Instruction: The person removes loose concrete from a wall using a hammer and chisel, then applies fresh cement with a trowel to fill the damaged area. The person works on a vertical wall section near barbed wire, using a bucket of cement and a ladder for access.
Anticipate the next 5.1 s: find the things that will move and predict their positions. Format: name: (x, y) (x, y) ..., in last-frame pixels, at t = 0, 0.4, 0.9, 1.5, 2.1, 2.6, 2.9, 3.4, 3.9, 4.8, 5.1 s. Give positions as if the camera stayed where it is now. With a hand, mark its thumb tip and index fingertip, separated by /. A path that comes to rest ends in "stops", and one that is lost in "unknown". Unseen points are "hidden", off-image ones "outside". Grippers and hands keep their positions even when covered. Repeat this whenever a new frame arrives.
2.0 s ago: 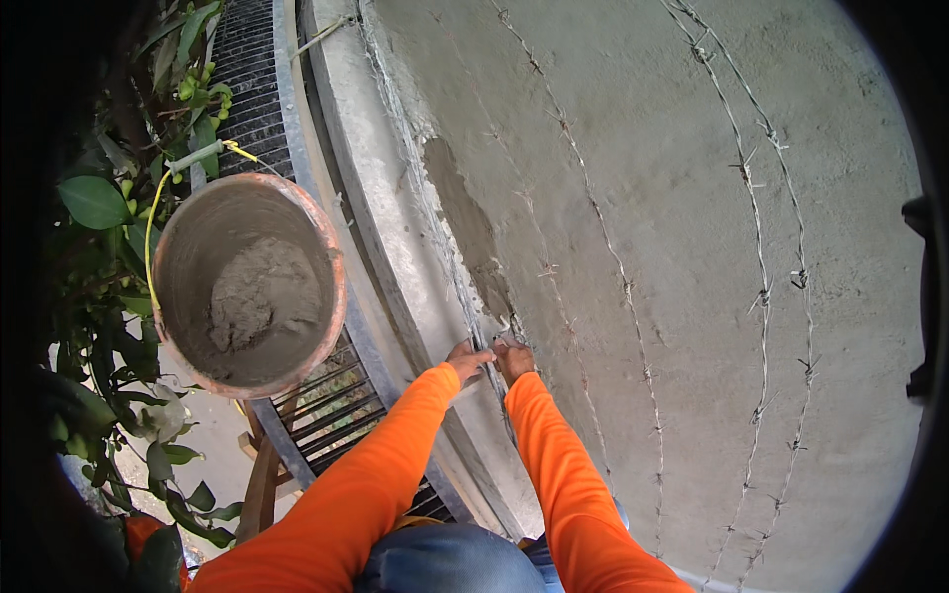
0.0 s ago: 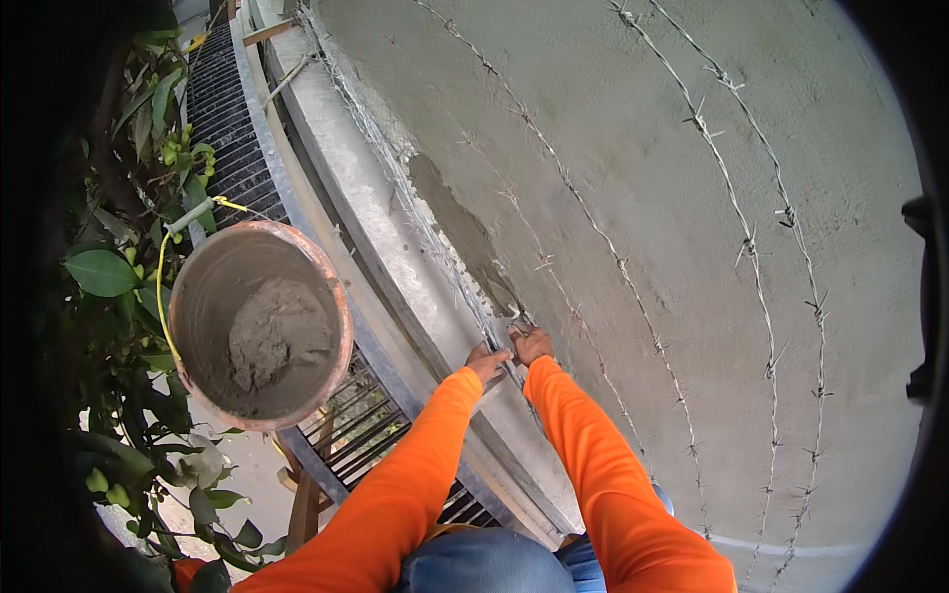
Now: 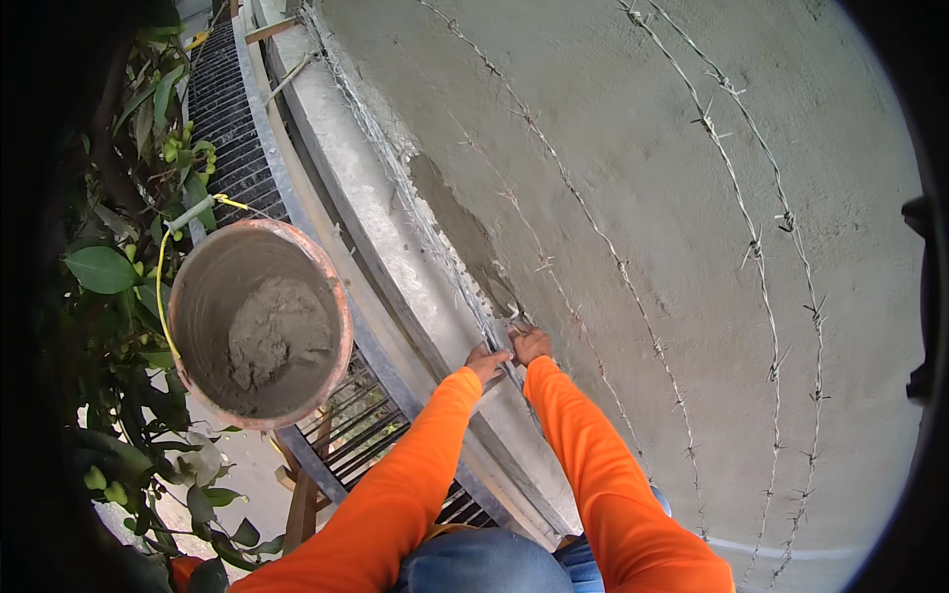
steel trowel with wooden handle: (512, 308) (523, 312) (506, 321) (527, 308) (279, 339) (333, 366) (468, 330) (543, 326) (543, 312) (525, 317) (534, 328)
bundle of grey wires: (477, 314) (480, 318) (478, 320) (477, 319) (464, 275) (461, 271) (451, 264) (483, 319) stops
right hand: (510, 330)/(520, 326) (520, 334)/(529, 329) (504, 343)/(510, 339) (523, 334)/(529, 330) (288, 314)/(289, 308) (378, 368)/(360, 343) (478, 368)/(479, 345) (544, 354)/(541, 350) (541, 334)/(537, 336) (526, 345)/(524, 341) (529, 350)/(530, 344)

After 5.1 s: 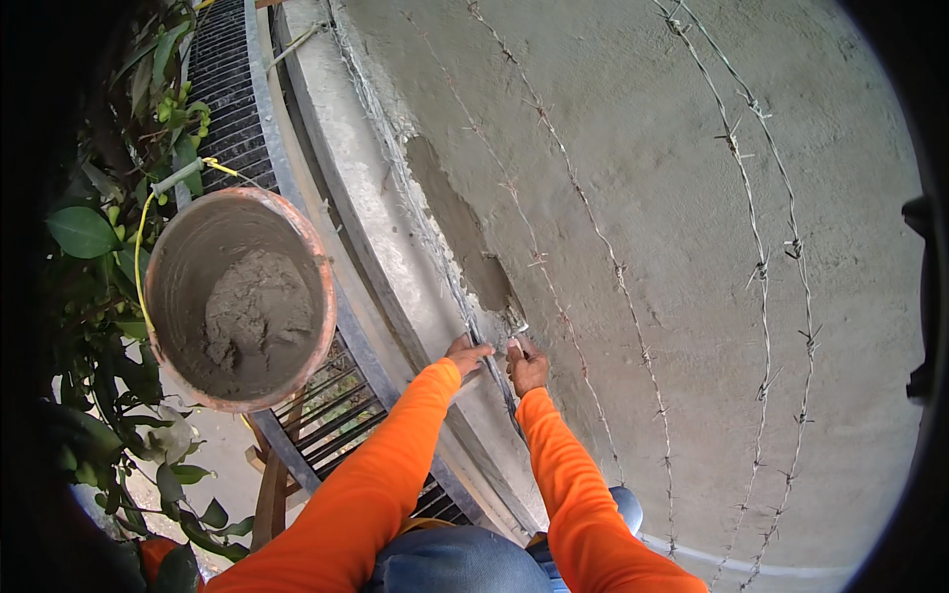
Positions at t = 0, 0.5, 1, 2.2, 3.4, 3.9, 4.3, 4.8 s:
steel trowel with wooden handle: (517, 323) (524, 298) (493, 297) (503, 316) (520, 294) (312, 322) (281, 325) (330, 320)
bundle of grey wires: (464, 308) (465, 308) (466, 307) (462, 308) (464, 309) (437, 227) (433, 218) (444, 240)
left hand: (492, 350)/(487, 343) (490, 352)/(485, 343) (493, 349)/(486, 339) (489, 349)/(483, 342) (489, 350)/(485, 341) (506, 344)/(499, 333) (508, 341)/(503, 330) (503, 339)/(496, 323)
right hand: (511, 344)/(512, 339) (522, 321)/(516, 324) (484, 328)/(491, 319) (497, 343)/(499, 340) (515, 316)/(511, 316) (401, 314)/(383, 294) (291, 284)/(286, 292) (367, 334)/(356, 305)

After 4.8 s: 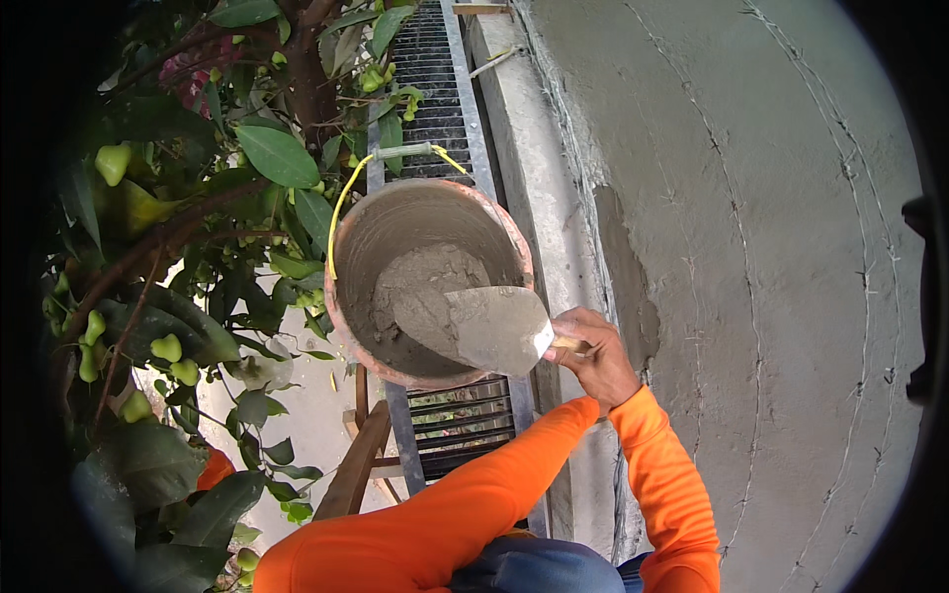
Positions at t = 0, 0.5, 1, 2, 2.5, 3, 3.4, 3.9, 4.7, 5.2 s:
steel trowel with wooden handle: (513, 332) (641, 365) (666, 346) (640, 339) (654, 359) (666, 370) (667, 359) (642, 337) (638, 346) (656, 376)
bundle of grey wires: (605, 289) (611, 354) (611, 358) (612, 360) (612, 359) (612, 357) (613, 357) (614, 358) (611, 359) (607, 357)
right hand: (543, 355)/(542, 327) (631, 401)/(646, 393) (659, 367)/(655, 365) (630, 356)/(630, 358) (640, 372)/(643, 369) (651, 390)/(648, 389) (655, 381)/(649, 381) (641, 357)/(635, 361) (629, 367)/(631, 366) (641, 397)/(638, 398)

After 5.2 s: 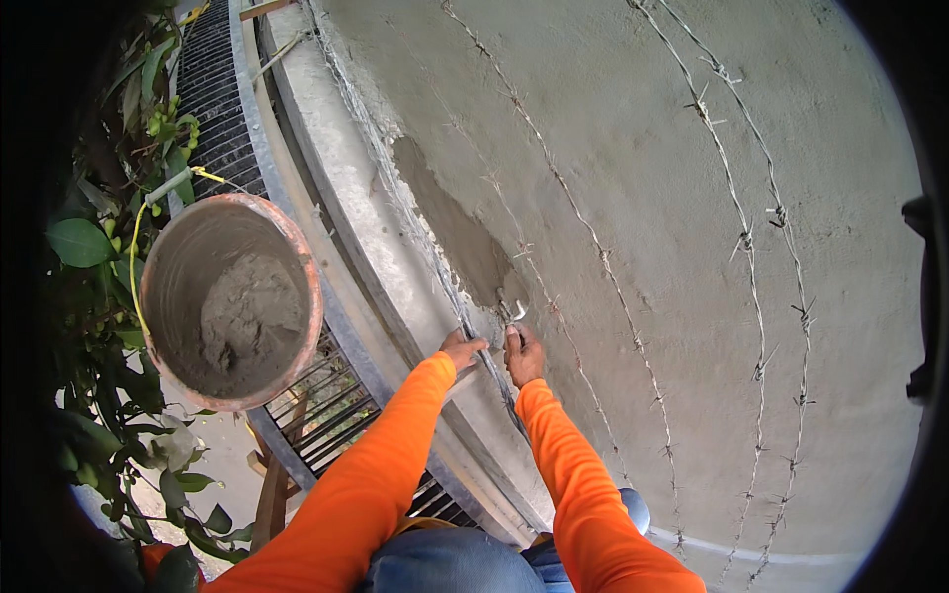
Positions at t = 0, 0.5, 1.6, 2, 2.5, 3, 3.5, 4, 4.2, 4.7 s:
steel trowel with wooden handle: (516, 304) (515, 305) (500, 312) (495, 306) (545, 373) (519, 432) (440, 378) (354, 266) (336, 343) (348, 390)
orange cement bucket with yellow handle: (231, 301) (231, 301) (231, 301) (231, 301) (231, 301) (231, 301) (231, 301) (323, 325) (333, 321) (310, 347)
bundle of grey wires: (457, 304) (455, 306) (453, 308) (453, 305) (468, 303) (501, 314) stops
left hand: (486, 344)/(481, 337) (481, 343)/(474, 337) (480, 342)/(468, 333) (477, 340)/(464, 330) (494, 324)/(468, 316) (468, 325)/(461, 291) (125, 217)/(108, 213) (286, 262)/(284, 235) (300, 243)/(297, 218) (264, 318)/(263, 274)
right hand: (508, 330)/(508, 332) (512, 332)/(512, 330) (496, 335)/(499, 329) (495, 328)/(499, 322) (539, 395)/(542, 390) (526, 479)/(529, 468) (463, 431)/(463, 416) (362, 308)/(370, 305) (361, 381)/(370, 377) (358, 428)/(367, 424)

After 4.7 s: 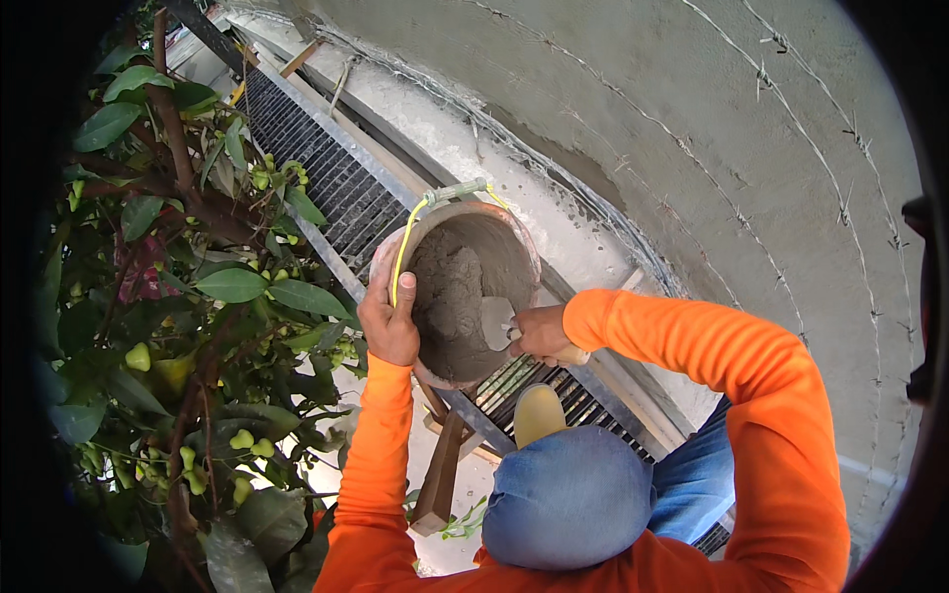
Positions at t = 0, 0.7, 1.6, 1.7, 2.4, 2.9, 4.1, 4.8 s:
steel trowel with wooden handle: (501, 326) (405, 232) (473, 232) (466, 246) (455, 225) (459, 265) (500, 304) (499, 322)
orange cement bucket with yellow handle: (457, 291) (430, 286) (455, 278) (456, 278) (457, 270) (457, 279) (471, 272) (458, 266)
left hand: (410, 271)/(402, 243) (352, 271)/(353, 251) (413, 223)/(414, 207) (414, 222)/(415, 205) (414, 217)/(412, 203) (413, 226)/(410, 210) (439, 209)/(432, 197) (405, 216)/(398, 204)
right hand: (514, 357)/(523, 354) (449, 280)/(453, 273) (512, 308)/(501, 292) (509, 305)/(499, 291) (461, 286)/(481, 287) (489, 298)/(491, 293) (565, 341)/(546, 323) (538, 336)/(530, 315)

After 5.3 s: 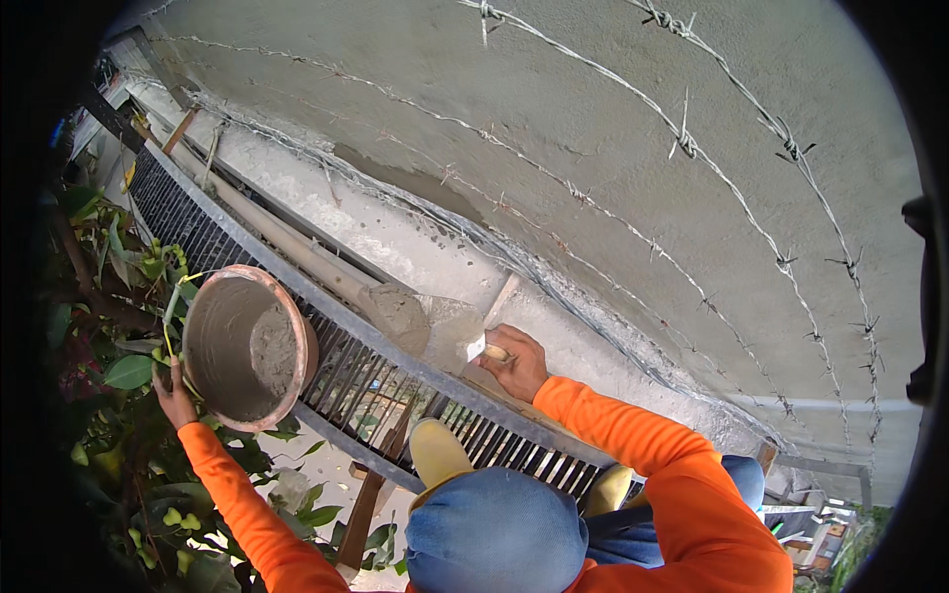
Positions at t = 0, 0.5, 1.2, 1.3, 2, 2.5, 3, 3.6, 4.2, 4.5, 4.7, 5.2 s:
steel trowel with wooden handle: (457, 338) (580, 325) (581, 307) (578, 301) (553, 278) (533, 257) (545, 273) (560, 265) (541, 261) (568, 273) (563, 287) (573, 275)
bundle of grey wires: (482, 242) (483, 242) (487, 270) (483, 276) stops
left hand: (165, 359)/(161, 362) (484, 248)/(476, 260) (487, 260)/(483, 261) (485, 268)/(480, 267) stops
right hand: (477, 360)/(481, 338) (582, 359)/(591, 346) (578, 341)/(585, 324) (574, 333)/(581, 316) (553, 298)/(556, 292) (536, 274)/(537, 278) (544, 296)/(551, 289) (559, 290)/(558, 289) (542, 280)/(546, 288) (571, 295)/(571, 297) (569, 305)/(575, 299) (578, 301)/(577, 299)

